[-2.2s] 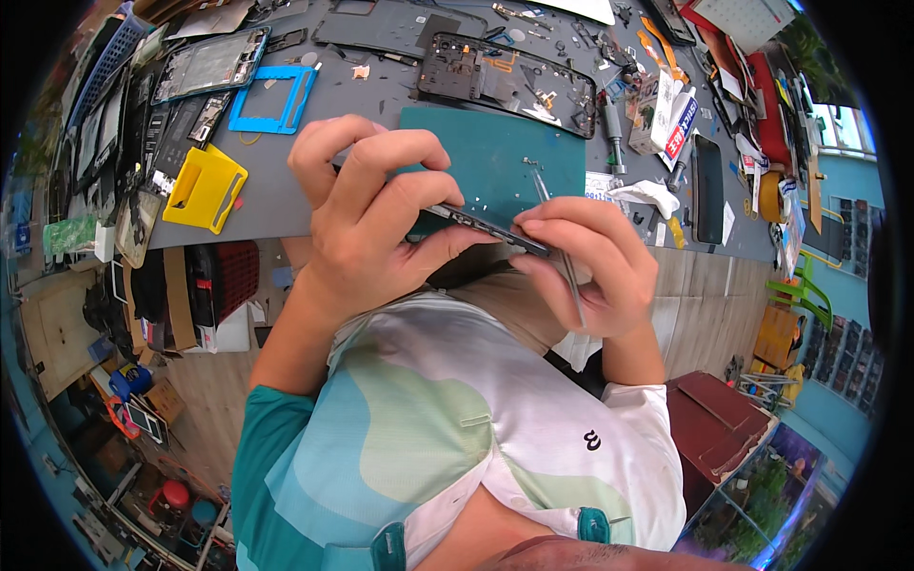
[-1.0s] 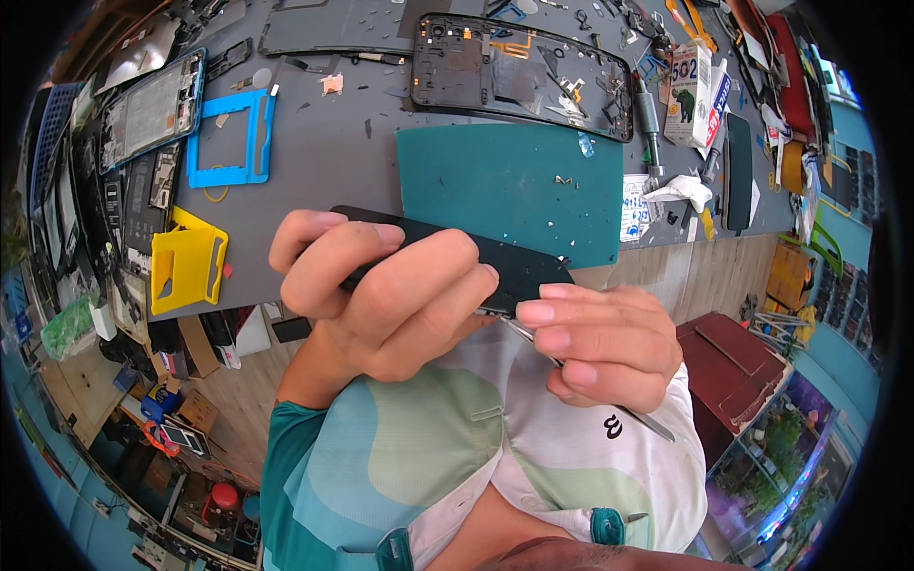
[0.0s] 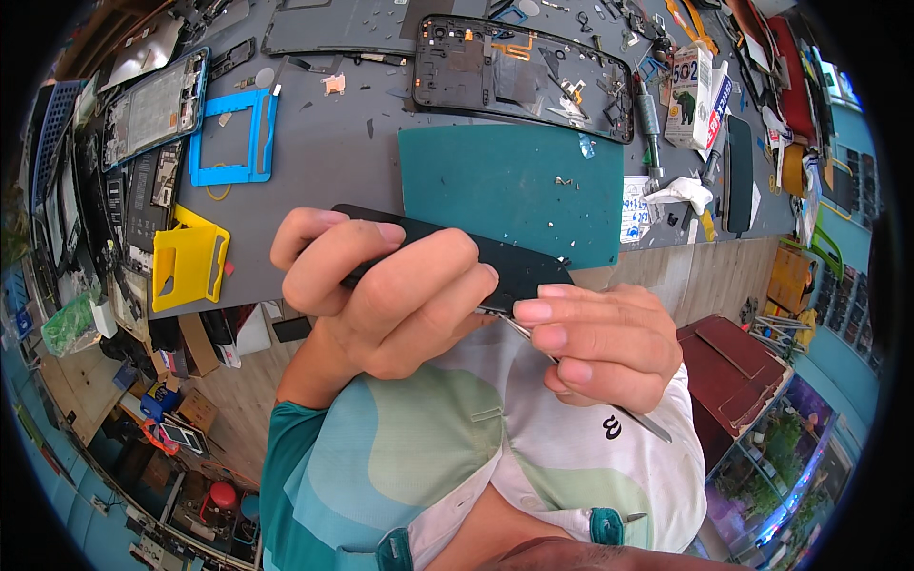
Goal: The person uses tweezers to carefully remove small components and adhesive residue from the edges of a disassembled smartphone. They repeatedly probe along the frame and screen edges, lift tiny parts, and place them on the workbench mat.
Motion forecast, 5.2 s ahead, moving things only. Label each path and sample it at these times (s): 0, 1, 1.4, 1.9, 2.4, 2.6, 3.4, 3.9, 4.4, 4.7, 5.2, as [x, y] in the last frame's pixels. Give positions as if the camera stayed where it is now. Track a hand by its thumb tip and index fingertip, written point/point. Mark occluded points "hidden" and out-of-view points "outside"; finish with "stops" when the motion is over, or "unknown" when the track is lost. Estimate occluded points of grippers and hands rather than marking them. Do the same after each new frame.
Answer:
metal tweezers: [584, 374] [574, 387] [576, 385] [575, 383] [576, 382] [578, 378] [576, 378] [578, 380] [625, 251] [599, 247] [670, 262]
left hand: [475, 277]/[483, 283] [483, 303]/[479, 285] [485, 302]/[482, 285] [466, 289]/[481, 284] [469, 291]/[478, 283] [474, 283]/[479, 288] [482, 281]/[482, 282] [477, 283]/[480, 276] [500, 286]/[476, 284] [489, 293]/[470, 269] [484, 273]/[470, 269]
right hand: [527, 372]/[555, 358] [537, 359]/[549, 373] [537, 357]/[550, 372] [538, 358]/[552, 368] [537, 360]/[553, 366] [530, 370]/[555, 363] [529, 374]/[554, 358] [531, 371]/[557, 358] [573, 238]/[600, 215] [557, 223]/[577, 203] [620, 235]/[651, 218]

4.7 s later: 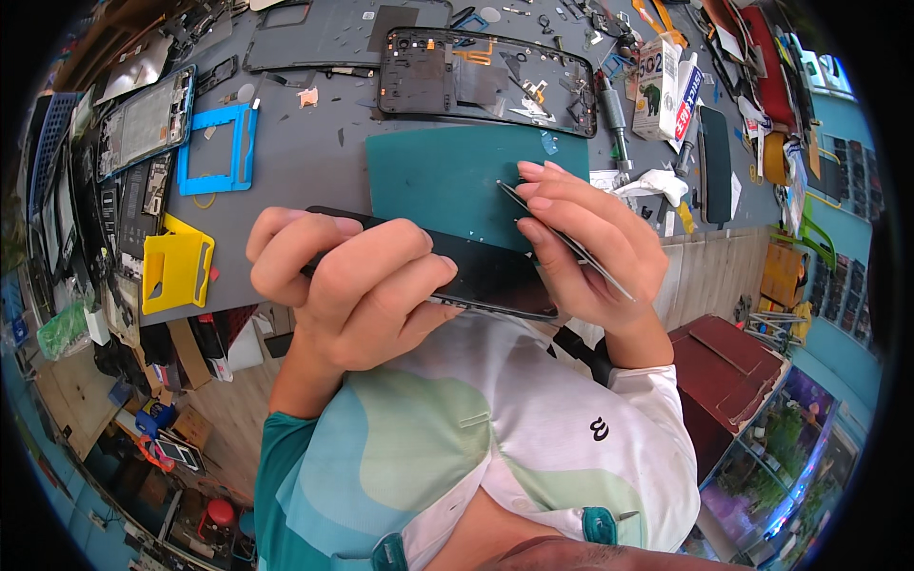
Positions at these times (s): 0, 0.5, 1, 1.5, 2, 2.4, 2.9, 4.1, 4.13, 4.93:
black smartphone with exposed battery: [431, 261] [431, 261] [428, 264] [435, 260] [427, 262] [425, 260] [424, 260] [425, 269] [426, 268] [486, 223]
metal tweezers: [567, 240] [640, 250] [598, 227] [598, 229] [554, 369] [551, 367] [546, 369] [687, 331] [684, 320] [618, 253]
left hand: [459, 290]/[438, 266] [454, 272]/[436, 266] [441, 265]/[429, 265] [462, 268]/[437, 254] [439, 262]/[448, 258] [433, 271]/[449, 266] [437, 272]/[448, 268] [450, 278]/[437, 276] [450, 275]/[433, 275] [493, 215]/[439, 210]
right hand: [525, 220]/[540, 198] [588, 227]/[615, 207] [545, 216]/[561, 193] [552, 223]/[571, 201] [501, 350]/[528, 335] [498, 350]/[524, 340] [498, 356]/[520, 342] [629, 356]/[645, 296] [628, 336]/[644, 273] [555, 230]/[591, 199]

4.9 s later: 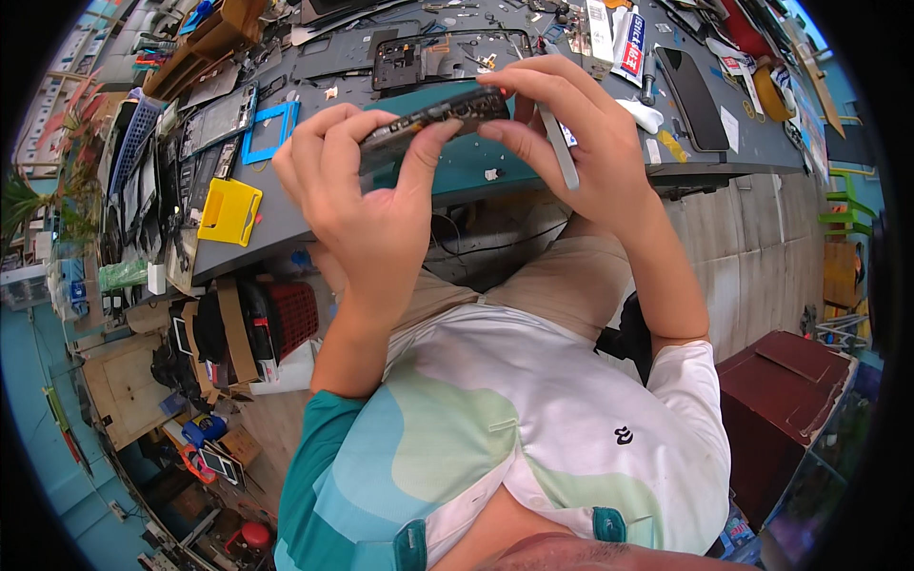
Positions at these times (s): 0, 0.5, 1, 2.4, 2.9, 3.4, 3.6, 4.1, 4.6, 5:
black smartphone with exposed battery: [428, 126] [424, 107] [374, 103] [401, 195] [369, 218] [371, 203] [372, 197] [374, 198] [399, 214] [421, 208]
metal tweezers: [554, 136] [544, 60] [493, 136] [489, 249] [451, 247] [446, 173] [429, 172] [431, 174] [488, 154] [537, 85]
left hand: [443, 130]/[392, 118] [402, 138]/[388, 84] [371, 120]/[340, 96] [289, 130]/[344, 130] [253, 132]/[331, 171] [254, 128]/[341, 166] [255, 126]/[341, 165] [274, 127]/[345, 161] [296, 104]/[356, 149] [308, 97]/[362, 135]
right hand: [495, 132]/[494, 84] [489, 73]/[480, 40] [430, 150]/[436, 85] [465, 248]/[447, 204] [434, 284]/[417, 233] [444, 366]/[392, 175] [421, 365]/[372, 171] [407, 358]/[374, 171] [561, 121]/[454, 92] [588, 70]/[481, 51]

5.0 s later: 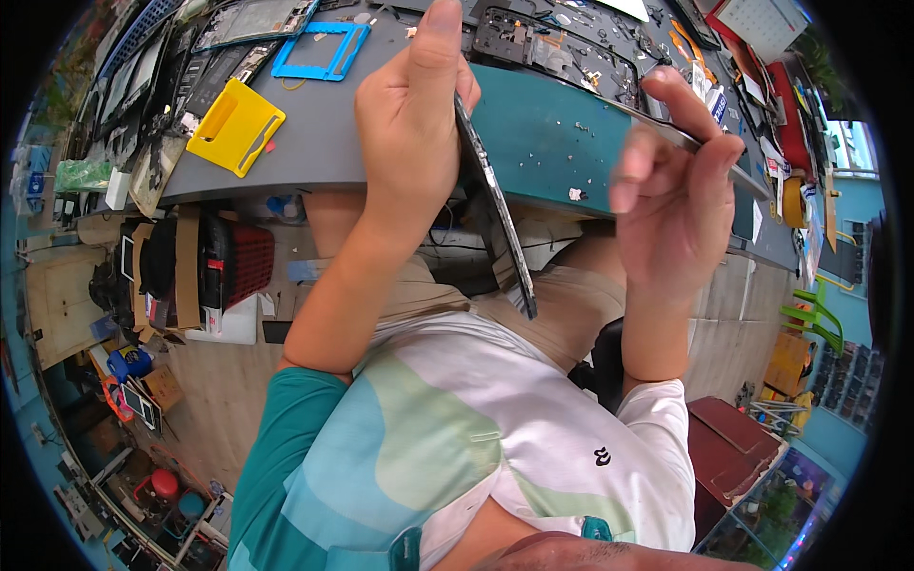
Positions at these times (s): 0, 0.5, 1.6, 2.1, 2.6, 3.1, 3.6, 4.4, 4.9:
metal tweezers: [688, 144] [598, 206] [598, 208] [598, 216] [601, 209] [690, 223] [614, 205] [601, 209] [601, 213]
left hand: [413, 22]/[451, 94] [430, 21]/[467, 97] [435, 23]/[468, 100] [438, 17]/[471, 99] [437, 15]/[469, 97] unknown
right hand: [737, 158]/[650, 81] [588, 195]/[554, 161] [581, 190]/[544, 164] [581, 190]/[545, 168] [588, 187]/[553, 160] [730, 228]/[660, 164] [591, 190]/[555, 156] [578, 184]/[545, 161] [579, 186]/[544, 163]

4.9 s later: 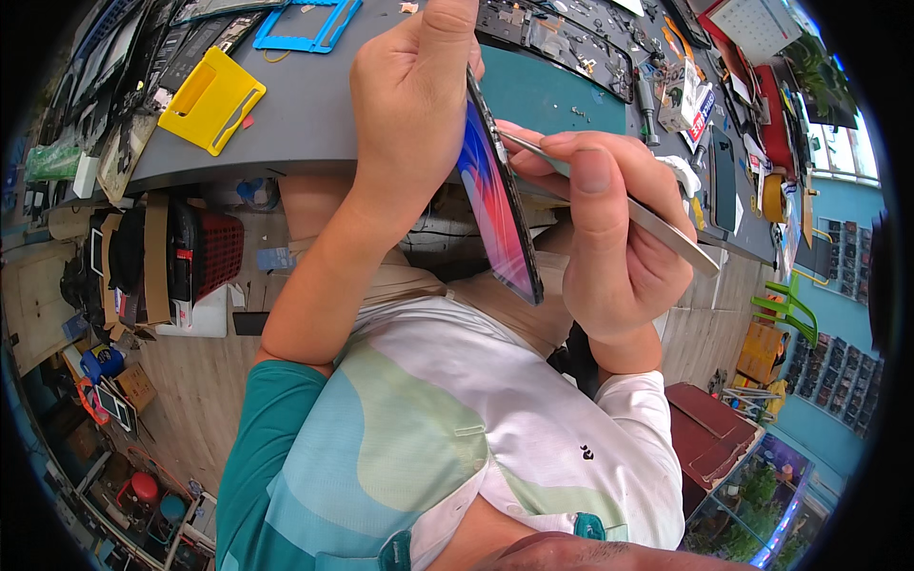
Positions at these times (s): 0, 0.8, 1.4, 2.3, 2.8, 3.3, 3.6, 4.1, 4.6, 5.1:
black smartphone with exposed battery: [498, 186] [499, 185] [499, 184] [499, 183] [463, 179] [435, 160] [453, 165] [473, 177] [496, 191] [497, 192]
metal tweezers: [610, 196] [610, 194] [613, 201] [737, 234] hidden hidden hidden [745, 330] [622, 179] [605, 201]
right hand: [590, 167]/[551, 142] [594, 168]/[553, 144] [588, 170]/[552, 144] [796, 276]/[706, 170] outside outside unknown

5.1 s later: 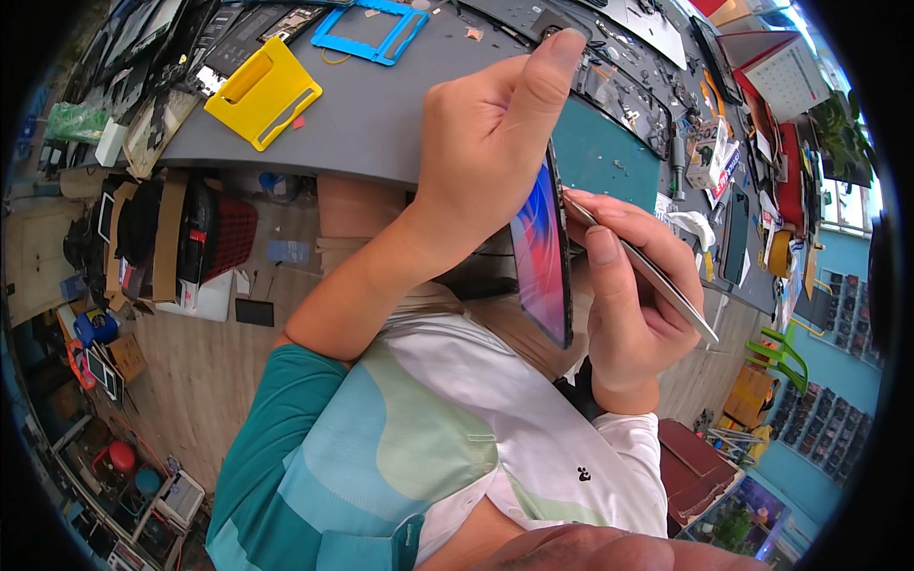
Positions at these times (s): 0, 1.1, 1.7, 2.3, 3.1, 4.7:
metal tweezers: [640, 263] [636, 271] hidden hidden [632, 281] [632, 284]

